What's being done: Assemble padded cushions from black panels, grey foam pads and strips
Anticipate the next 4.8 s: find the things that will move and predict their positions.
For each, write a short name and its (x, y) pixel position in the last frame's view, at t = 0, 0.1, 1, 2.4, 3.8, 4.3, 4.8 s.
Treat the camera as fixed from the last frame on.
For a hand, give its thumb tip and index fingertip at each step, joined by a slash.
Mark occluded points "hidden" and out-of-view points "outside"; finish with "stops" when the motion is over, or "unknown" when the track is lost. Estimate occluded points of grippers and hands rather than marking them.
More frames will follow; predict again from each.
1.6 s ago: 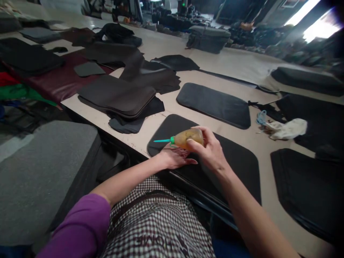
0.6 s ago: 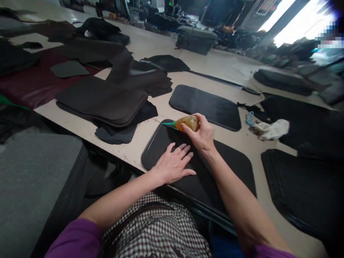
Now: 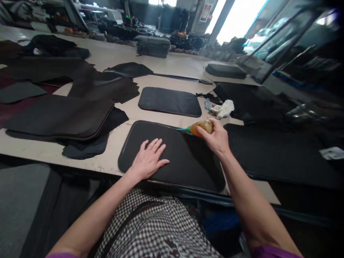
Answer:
glue squeeze bottle with green nozzle: (200, 128) (214, 132) (244, 165) (159, 159) hidden hidden hidden
grey foam pad: (20, 204) (20, 204) (20, 204) (20, 204) outside outside hidden
left hand: (168, 161)/(168, 146) (168, 161)/(169, 146) (166, 160)/(165, 146) (152, 133)/(158, 136) (43, 195)/(36, 199) outside (54, 148)/(58, 146)
right hand: (198, 127)/(205, 122) (212, 131)/(220, 127) (268, 174)/(266, 169) (156, 166)/(161, 157) unknown

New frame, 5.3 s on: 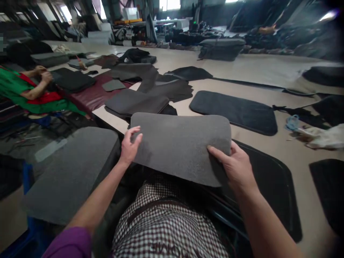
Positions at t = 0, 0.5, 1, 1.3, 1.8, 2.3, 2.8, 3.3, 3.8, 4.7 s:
grey foam pad: (180, 147) (188, 149) (250, 145) (247, 163) (247, 171) (243, 169) (239, 167) (232, 168) (227, 166) (232, 165)
left hand: (142, 136)/(140, 131) (136, 140)/(133, 139) (171, 125)/(159, 103) (183, 134)/(178, 128) (186, 143)/(184, 130) (185, 145)/(183, 132) (184, 145)/(182, 132) (183, 142)/(185, 134) (177, 144)/(181, 136) (177, 143)/(180, 142)

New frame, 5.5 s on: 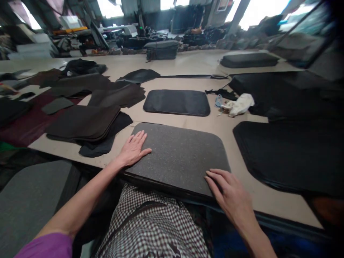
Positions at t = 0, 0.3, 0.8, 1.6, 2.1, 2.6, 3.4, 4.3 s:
glue squeeze bottle with green nozzle: (330, 212) (330, 212) (330, 212) (330, 212) (330, 212) (285, 182) (225, 142) (147, 147)
left hand: (149, 150)/(147, 135) (147, 148)/(144, 135) (147, 148)/(145, 135) (165, 155)/(166, 141) (165, 155)/(165, 141) (165, 156)/(167, 142) (167, 157)/(166, 142) (168, 163)/(167, 149)
right hand: (208, 179)/(207, 173) (212, 177)/(209, 175) (333, 216)/outside (197, 154)/(201, 141) (222, 153)/(230, 151) unknown

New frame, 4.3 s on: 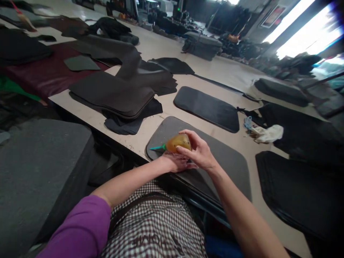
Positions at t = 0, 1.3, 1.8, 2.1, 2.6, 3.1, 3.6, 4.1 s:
glue squeeze bottle with green nozzle: (178, 144) (230, 138) (305, 185) (336, 204) (194, 163) (202, 174) (289, 229) outside
left hand: (195, 167)/(194, 151) (198, 164)/(195, 146) (195, 163)/(194, 147) (191, 146)/(191, 140) (161, 146)/(158, 143) (158, 146)/(158, 142) (159, 145)/(157, 141) (178, 144)/(175, 140)
right hand: (177, 148)/(179, 134) (226, 138)/(233, 133) (297, 181)/(309, 180) (337, 200)/(336, 197) (186, 162)/(192, 152) (192, 170)/(197, 160) (274, 219)/(272, 205) outside

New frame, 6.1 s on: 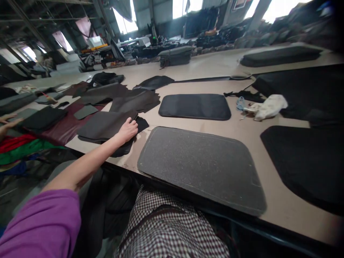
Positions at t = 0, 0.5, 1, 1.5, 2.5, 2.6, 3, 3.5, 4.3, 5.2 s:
black fabric strip: hidden hidden (152, 123) (229, 224) (220, 171) (220, 171) (218, 169) (217, 169) (215, 165) (215, 165)
left hand: (136, 130)/(135, 134) (135, 128)/(134, 131) (139, 125)/(137, 123) (205, 215)/(201, 217) (215, 137)/(210, 138) (215, 137)/(211, 137) (214, 137)/(210, 136) (216, 137)/(212, 140) (155, 130)/(161, 129) (138, 128)/(137, 130)

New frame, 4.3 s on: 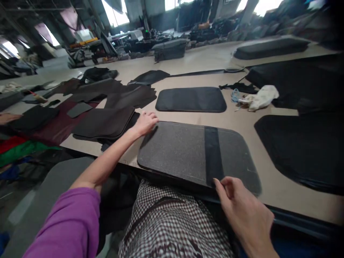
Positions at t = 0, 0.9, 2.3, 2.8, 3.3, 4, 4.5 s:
black fabric strip: hidden hidden (195, 195) (180, 203) (169, 148) (166, 146) (166, 145)
left hand: (154, 125)/(159, 123) (136, 123)/(135, 125) (169, 172)/(173, 170) (171, 164)/(170, 165) (167, 123)/(165, 125) (169, 124)/(167, 124) (170, 123)/(169, 125)
right hand: (219, 181)/(225, 185) (209, 190)/(211, 188) (184, 178)/(176, 163) (169, 169)/(166, 170) (174, 160)/(174, 152) (166, 157)/(166, 154) (162, 159)/(163, 158)

